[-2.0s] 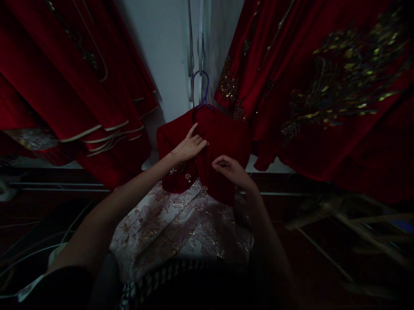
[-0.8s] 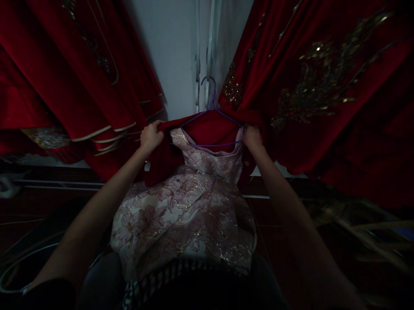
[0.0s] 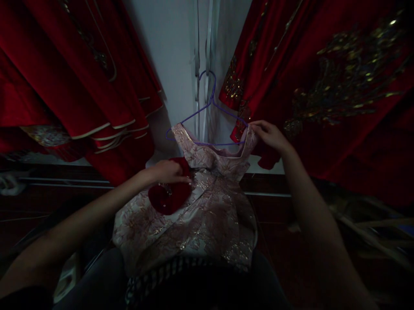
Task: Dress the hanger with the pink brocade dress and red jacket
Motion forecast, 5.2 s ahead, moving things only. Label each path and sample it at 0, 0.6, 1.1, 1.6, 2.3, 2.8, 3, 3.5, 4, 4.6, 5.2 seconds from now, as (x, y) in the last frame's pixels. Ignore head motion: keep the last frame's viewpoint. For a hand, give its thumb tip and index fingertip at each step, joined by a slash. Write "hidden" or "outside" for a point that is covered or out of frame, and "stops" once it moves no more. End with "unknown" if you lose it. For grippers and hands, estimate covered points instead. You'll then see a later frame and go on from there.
left hand: (190, 180)/(178, 180) (171, 133)/(169, 134) (203, 152)/(202, 152) (209, 164)/(209, 164) (218, 156)/(217, 162) (163, 140)/(164, 145) (161, 142)/(164, 145) (161, 142)/(164, 143) (166, 132)/(168, 134) (180, 162)/(171, 152) (171, 168)/(169, 169)
right hand: (253, 127)/(249, 125) (262, 127)/(259, 125) (248, 147)/(245, 146) (275, 138)/(271, 137) (253, 123)/(248, 124) (249, 122)/(248, 123) (249, 121)/(249, 123) (250, 121)/(249, 121) (251, 120)/(249, 121) (248, 123)/(246, 124) (247, 123)/(246, 125)

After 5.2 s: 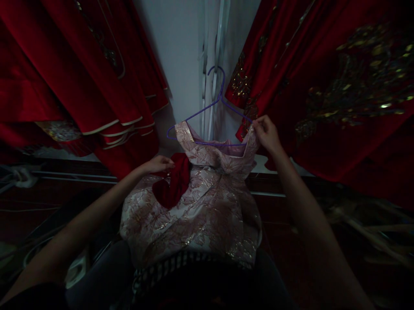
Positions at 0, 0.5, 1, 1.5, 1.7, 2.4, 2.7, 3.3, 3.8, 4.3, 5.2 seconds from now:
red jacket: (175, 183) (167, 142) (189, 144) (180, 144) (179, 144) (187, 140) (202, 129) (209, 135) (206, 132) (205, 137) (209, 142)
pink brocade dress: (203, 205) (202, 203) (194, 209) stops
left hand: (176, 165)/(174, 166) (176, 110)/(175, 111) (197, 106)/(195, 112) (183, 109)/(182, 116) (184, 110)/(181, 118) (186, 120)/(181, 123) (187, 126)/(184, 126) (192, 131)/(189, 129) (194, 133)/(192, 130) (195, 133)/(193, 131) (204, 128)/(209, 134)
right hand: (255, 121)/(253, 123) (251, 125)/(252, 127) (232, 127)/(233, 135) (205, 146)/(207, 148) (206, 147)/(211, 148) (221, 140)/(222, 136) (254, 113)/(253, 106) (272, 142)/(272, 130) (273, 133)/(277, 120) (227, 138)/(223, 135) (207, 138)/(209, 137)

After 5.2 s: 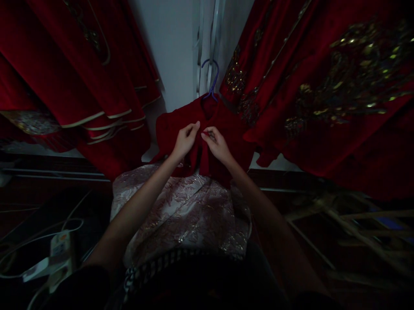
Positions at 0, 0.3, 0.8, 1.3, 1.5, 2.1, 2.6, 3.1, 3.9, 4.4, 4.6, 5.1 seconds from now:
left hand: (198, 124)/(204, 130) (197, 138)/(199, 133) (201, 142)/(202, 141) (205, 143)/(205, 143) (205, 145)/(205, 144) (203, 141)/(210, 145) (204, 149)/(210, 146) (183, 151)/(185, 150) (180, 152)/(185, 149) (182, 153)/(183, 149) (185, 150)/(182, 148) (183, 149)/(184, 148)
right hand: (201, 134)/(204, 133) (210, 136)/(208, 134) (207, 139)/(206, 135) (208, 139)/(207, 134) (208, 141)/(208, 135) (208, 160)/(216, 139) (227, 167)/(228, 159) (221, 177)/(219, 165) (204, 152)/(202, 149) (194, 154)/(195, 148) (196, 156)/(196, 152) (190, 149)/(193, 145)

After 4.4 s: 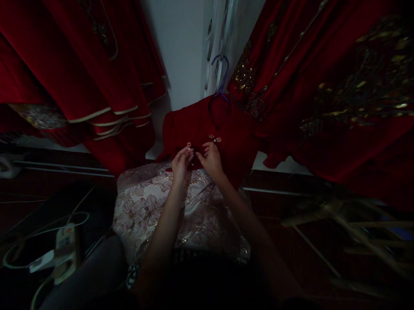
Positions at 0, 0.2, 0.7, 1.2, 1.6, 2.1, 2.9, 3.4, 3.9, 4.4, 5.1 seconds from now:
left hand: (188, 152)/(189, 148) (191, 149)/(188, 147) (189, 148)/(190, 147) (192, 150)/(191, 146) (193, 152)/(192, 148) (191, 163)/(192, 161) (193, 167)/(187, 163) (188, 166)/(187, 162) (199, 173)/(194, 173) (200, 176)/(198, 172) (200, 175)/(199, 171)
right hand: (200, 153)/(201, 147) (201, 156)/(201, 151) (196, 148)/(199, 144) (197, 148)/(199, 145) (199, 147)/(199, 145) (210, 162)/(206, 160) (211, 178)/(210, 171) (210, 179)/(211, 177) (217, 169)/(220, 166) (205, 175)/(204, 171) (206, 175)/(203, 172)

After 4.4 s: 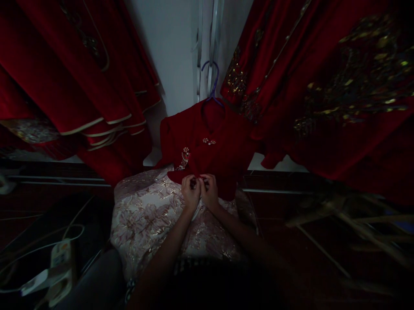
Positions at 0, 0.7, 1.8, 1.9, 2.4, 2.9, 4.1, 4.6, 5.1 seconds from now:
left hand: (197, 180)/(196, 177) (198, 179)/(196, 176) (199, 179)/(196, 174) (199, 179)/(197, 174) (199, 178)/(197, 175) (198, 178)/(196, 176) (191, 152)/(191, 152) (205, 147)/(207, 142) (213, 140)/(212, 140)
right hand: (202, 180)/(201, 175) (203, 179)/(201, 176) (208, 176)/(208, 176) (208, 177)/(208, 176) (205, 177)/(203, 172) (204, 178)/(203, 173) (206, 179)/(205, 173) (206, 179)/(205, 174) (209, 177)/(210, 172)

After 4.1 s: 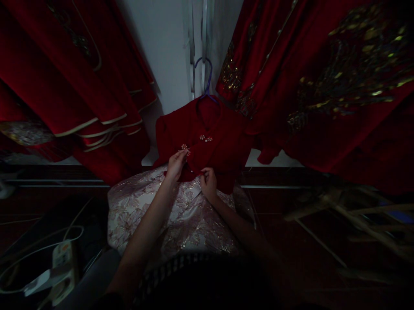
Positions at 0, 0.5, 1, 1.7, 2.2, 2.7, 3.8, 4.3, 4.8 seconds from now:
red jacket: (204, 142) (204, 142) (207, 141) (206, 142) (207, 141) (202, 122) hidden (166, 185) (166, 185)
pink brocade dress: (182, 215) (182, 215) (182, 215) (182, 215) (182, 215) (182, 215) (193, 212) (194, 205) (194, 207)
left hand: (187, 151)/(188, 151) (201, 145)/(203, 140) (208, 138)/(208, 138) (209, 141)/(211, 141) (199, 135)/(195, 123) (162, 123)/(159, 109) unknown
right hand: (204, 177)/(202, 171) (204, 177)/(202, 171) (207, 175)/(207, 170) (203, 176)/(202, 173) (208, 152)/(209, 145) (229, 120)/(232, 121) (248, 120)/(247, 129) (247, 121)/(243, 117) (246, 121)/(242, 120)

